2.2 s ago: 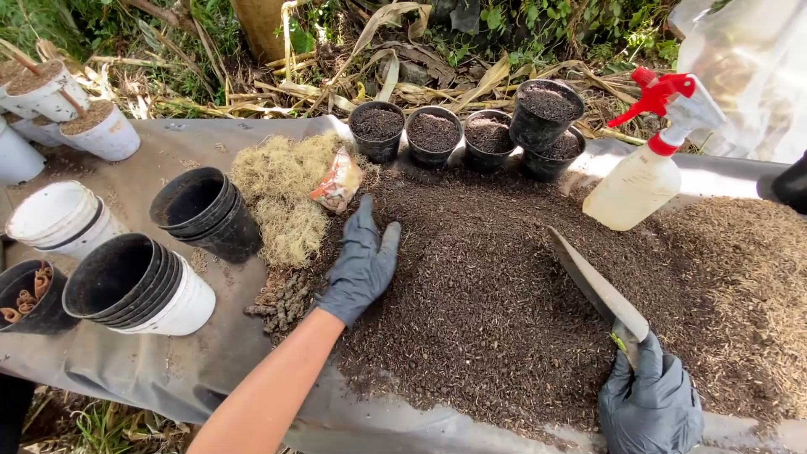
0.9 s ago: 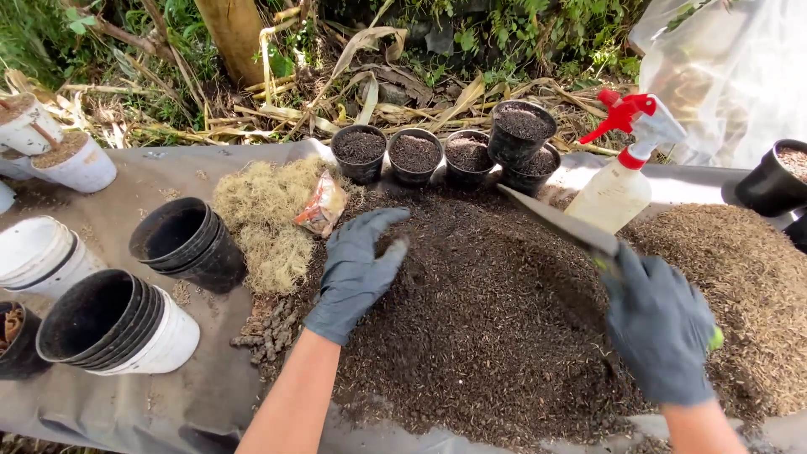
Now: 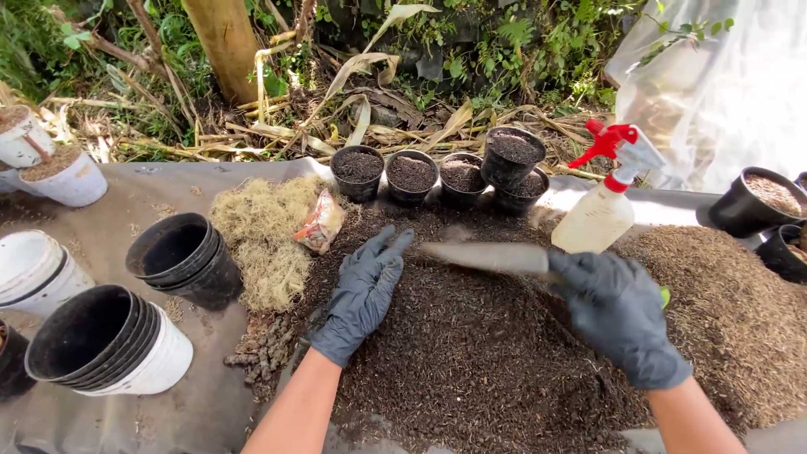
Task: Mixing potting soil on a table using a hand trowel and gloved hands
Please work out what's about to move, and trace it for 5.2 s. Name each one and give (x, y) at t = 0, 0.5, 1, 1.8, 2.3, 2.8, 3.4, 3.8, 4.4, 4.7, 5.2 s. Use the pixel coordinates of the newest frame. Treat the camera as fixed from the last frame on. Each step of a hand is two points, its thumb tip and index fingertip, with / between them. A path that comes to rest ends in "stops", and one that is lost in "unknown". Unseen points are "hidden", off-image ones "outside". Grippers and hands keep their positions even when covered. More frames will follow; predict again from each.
metal hand trowel with green handle: (517, 260) (616, 275) (570, 269) (508, 237) (615, 314) (672, 344) (608, 260) (595, 276) (573, 236) (530, 244) (549, 304)
left hand: (400, 259)/(409, 232) (396, 292)/(416, 271) (371, 245)/(349, 220) (375, 244)/(381, 210) (420, 280)/(429, 249) (410, 284)/(424, 246) (403, 268)/(404, 238) (402, 267)/(404, 236) (400, 267)/(403, 239) (399, 266)/(401, 238) (422, 276)/(425, 250)
right hand: (561, 277)/(539, 260) (657, 320)/(648, 275) (601, 311)/(597, 298) (541, 257)/(530, 234) (637, 348)/(650, 334) (679, 378)/(697, 388) (630, 297)/(646, 296) (610, 314)/(615, 297) (593, 256)/(588, 245) (556, 267)/(552, 249) (582, 343)/(571, 312)

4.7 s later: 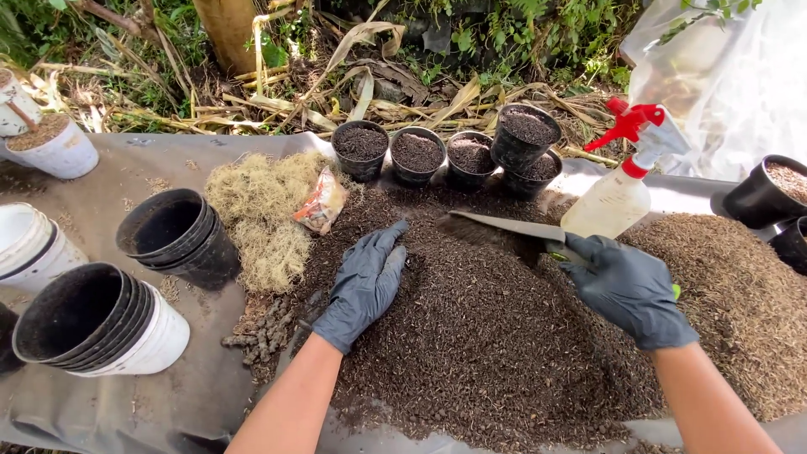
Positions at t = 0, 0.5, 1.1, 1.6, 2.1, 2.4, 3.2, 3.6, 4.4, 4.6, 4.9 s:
metal hand trowel with green handle: (537, 232) (555, 294) (620, 382) (522, 446) (534, 321) (525, 330) (624, 334) (630, 446) (703, 341) (694, 370) (637, 306)
left hand: (400, 252)/(403, 222) (424, 264)/(428, 236) (416, 255)/(427, 237) (384, 232)/(412, 224) (377, 231)/(409, 223) (372, 231)/(405, 226) (435, 273)/(434, 229) (431, 269)/(431, 229) (418, 254)/(418, 227) (411, 252)/(413, 229) (410, 252)/(418, 236)
right hand: (564, 257)/(559, 238) (587, 335)/(577, 303) (652, 413)/(664, 389) outside/(563, 426) (568, 346)/(566, 335) (553, 371)/(555, 349) (635, 371)/(646, 344) outside/(652, 423) (720, 385)/(734, 382) (703, 403)/(726, 410) (637, 348)/(650, 340)

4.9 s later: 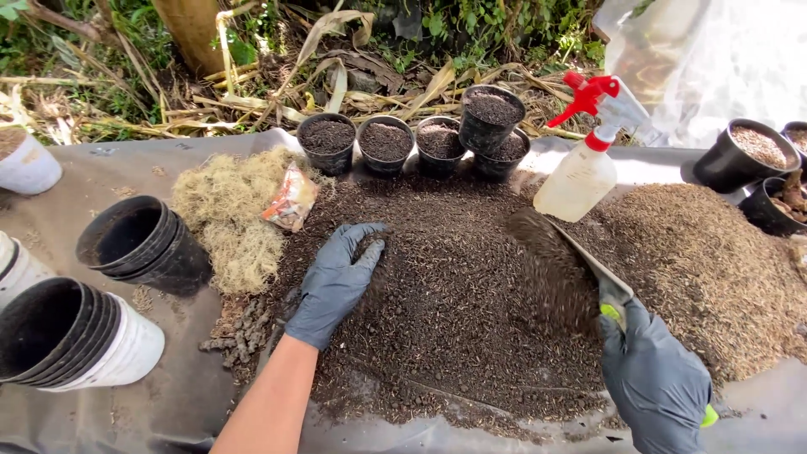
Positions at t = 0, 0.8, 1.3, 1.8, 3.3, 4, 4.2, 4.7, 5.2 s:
metal hand trowel with green handle: (605, 277) (488, 181) (444, 183) (396, 212) (547, 282) (538, 318) (480, 313) (520, 289) (455, 293)
left hand: (379, 242)/(386, 225) (322, 216)/(334, 200) (324, 218)/(329, 201) (328, 225)/(336, 204) (414, 275)/(417, 233) (371, 231)/(370, 205) (359, 221)/(369, 205) (349, 221)/(362, 205) (389, 248)/(385, 215)
right hand: (607, 318)/(620, 309) (513, 200)/(508, 179) (468, 196)/(462, 192) (424, 220)/(411, 209) (618, 301)/(573, 266) (578, 341)/(567, 339) (536, 342)/(506, 302) (567, 327)/(543, 298) (500, 331)/(477, 285)

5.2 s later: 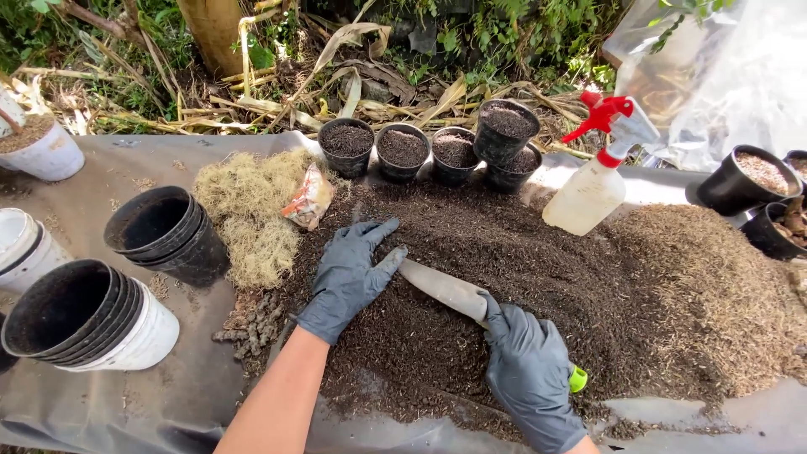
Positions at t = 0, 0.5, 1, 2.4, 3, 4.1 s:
metal hand trowel with green handle: (464, 298) (562, 263) (545, 227) (530, 294) (530, 309) (522, 316)
left hand: (403, 250)/(399, 218) (386, 256)/(396, 216) (382, 266)/(401, 232) (424, 277)/(418, 231) (380, 241)/(383, 214) (390, 239)/(387, 214)
right hand: (507, 337)/(486, 290) (595, 299)/(601, 277) (567, 257)/(560, 233) (579, 322)/(558, 299) (573, 334)/(564, 320) (569, 338)/(564, 352)

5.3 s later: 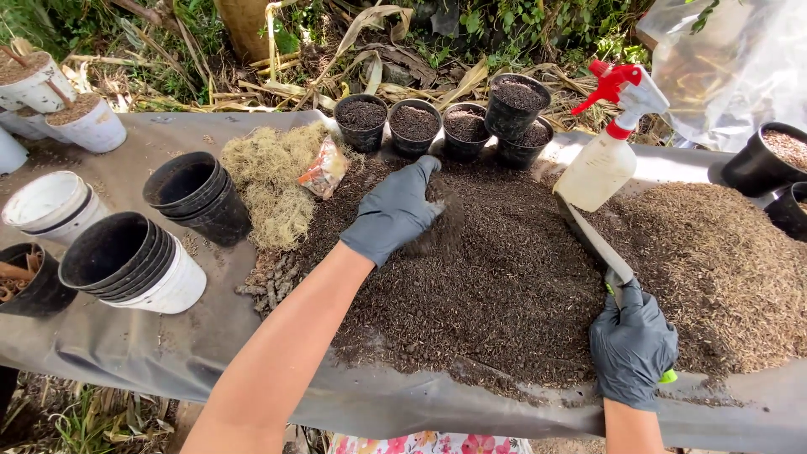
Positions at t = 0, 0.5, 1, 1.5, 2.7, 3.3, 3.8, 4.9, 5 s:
left hand: (439, 205)/(436, 177) (397, 282)/(401, 224) (354, 245)/(360, 233) (353, 246)/(362, 242) (431, 258)/(422, 257) (421, 226)/(409, 216) (430, 277)/(440, 274) (353, 235)/(331, 208) (379, 271)/(338, 215)

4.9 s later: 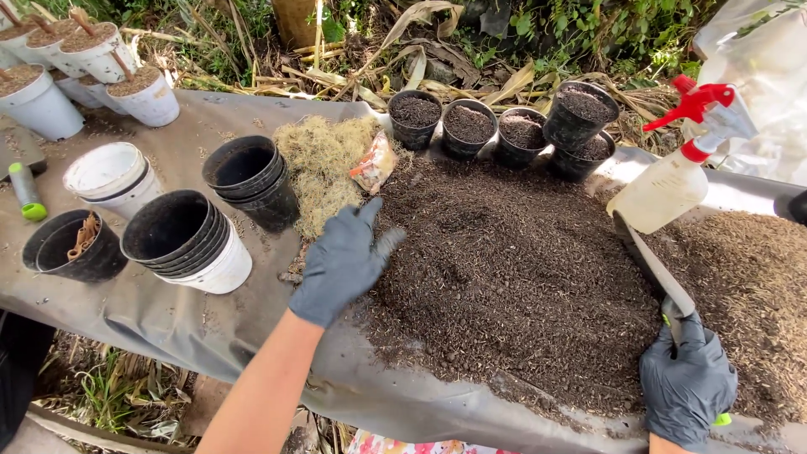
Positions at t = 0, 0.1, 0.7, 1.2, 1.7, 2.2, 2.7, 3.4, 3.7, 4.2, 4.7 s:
metal hand trowel with green handle: (666, 282) (666, 280) (664, 280) (646, 277) (568, 181) (513, 190) (622, 215) (557, 255) (616, 276) (623, 294) (573, 298)
left hand: (404, 232)/(380, 202) (428, 272)/(388, 209) (445, 182)/(449, 175) (464, 252)/(480, 219) (437, 198)/(439, 176) (422, 180)/(433, 171) (435, 203)/(440, 186) (486, 255)/(485, 202) (457, 258)/(477, 226) (445, 246)/(467, 221) (446, 216)/(450, 194)
right hand: (671, 318)/(675, 307) (672, 320)/(676, 304) (669, 319)/(676, 299) (653, 312)/(657, 305) (596, 201)/(599, 199) (550, 220)/(539, 193) (636, 246)/(632, 236) (602, 265)/(597, 239) (692, 296)/(644, 259) (659, 327)/(664, 318) (627, 334)/(598, 295)

